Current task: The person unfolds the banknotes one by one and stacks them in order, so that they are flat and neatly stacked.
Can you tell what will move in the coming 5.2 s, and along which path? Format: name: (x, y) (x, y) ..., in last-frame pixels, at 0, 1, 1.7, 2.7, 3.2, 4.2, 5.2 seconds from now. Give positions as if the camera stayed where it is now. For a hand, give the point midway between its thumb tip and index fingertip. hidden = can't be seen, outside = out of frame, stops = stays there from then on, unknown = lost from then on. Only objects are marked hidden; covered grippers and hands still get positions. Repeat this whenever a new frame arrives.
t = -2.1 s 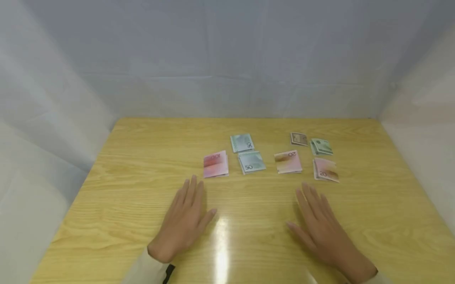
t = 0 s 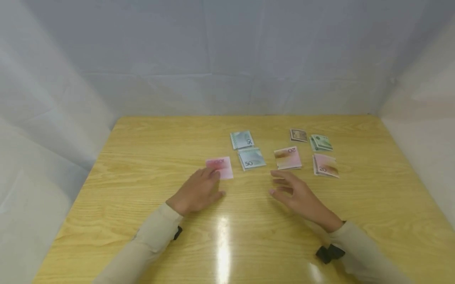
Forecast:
pink 100 banknote: (220, 167) (230, 181) (235, 190) (245, 191) (248, 190) (249, 190) (251, 190)
left hand: (216, 186) (223, 196) (230, 199) (238, 199) (239, 201) (242, 206) (245, 207)

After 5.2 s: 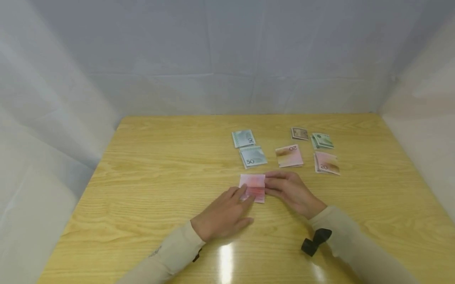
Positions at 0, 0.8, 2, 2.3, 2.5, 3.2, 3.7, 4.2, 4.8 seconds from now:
left hand: (246, 205) (244, 199) (238, 181) (239, 179) (241, 178) (247, 175) (249, 174) (248, 176) (248, 178)
right hand: (258, 178) (260, 179) (262, 176) (261, 176) (260, 177) (251, 178) (248, 179) stops

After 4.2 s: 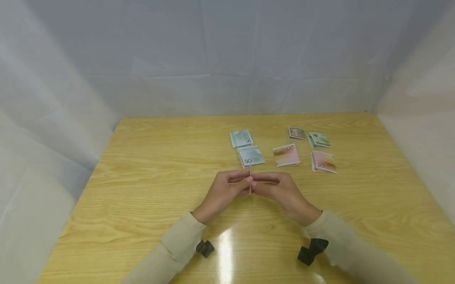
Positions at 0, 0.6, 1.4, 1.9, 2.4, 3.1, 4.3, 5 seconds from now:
pink 100 banknote: (251, 182) (251, 182) (253, 183) (255, 184) (256, 185) (256, 187) (255, 190) (255, 197)
left hand: (246, 175) (246, 177) (243, 180) (236, 181) (229, 182) (224, 183) (223, 187) (224, 195)
right hand: (244, 180) (243, 180) (250, 182) (260, 181) (268, 180) (272, 183) (273, 186) (269, 192)

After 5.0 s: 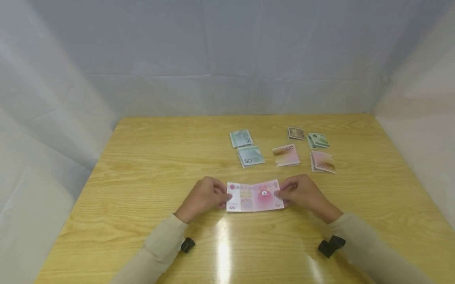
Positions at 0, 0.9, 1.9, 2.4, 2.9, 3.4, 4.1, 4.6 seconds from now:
left hand: (224, 194) (223, 199) (223, 200) (222, 196) (221, 178) (221, 164) (225, 159) (228, 157)
right hand: (269, 192) (270, 196) (272, 195) (270, 193) (265, 179) (258, 162) (254, 155) (249, 156)

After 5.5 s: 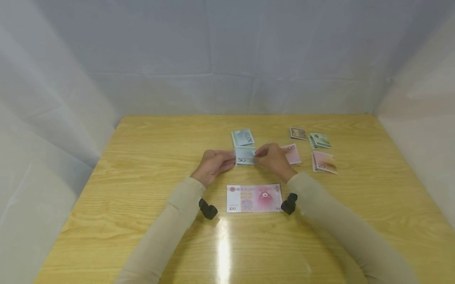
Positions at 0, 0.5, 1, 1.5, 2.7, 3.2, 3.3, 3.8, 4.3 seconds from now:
teal 50 banknote: (246, 156) (245, 158) (243, 158) (243, 158) (245, 159) (246, 163) (246, 164) stops
left hand: (228, 155) (227, 155) (231, 154) (232, 155) (240, 157) (241, 159) (240, 160) (241, 163) (241, 165)
right hand: (248, 157) (247, 158) (244, 160) (241, 161) (241, 160) (241, 163) (240, 163) (241, 166) (240, 168)

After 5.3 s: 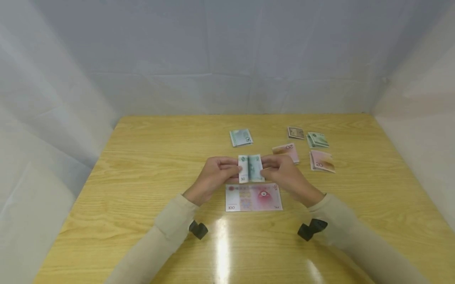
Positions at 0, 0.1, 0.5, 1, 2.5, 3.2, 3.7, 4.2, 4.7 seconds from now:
teal 50 banknote: (250, 169) (251, 169) (252, 171) (253, 173) (254, 182) (254, 191) (254, 196) stops
left hand: (235, 166) (234, 166) (229, 168) (224, 171) (223, 179) (225, 188) (224, 193) (223, 197) (223, 198)
right hand: (252, 166) (254, 167) (259, 166) (265, 168) (269, 180) (269, 187) (268, 192) stops

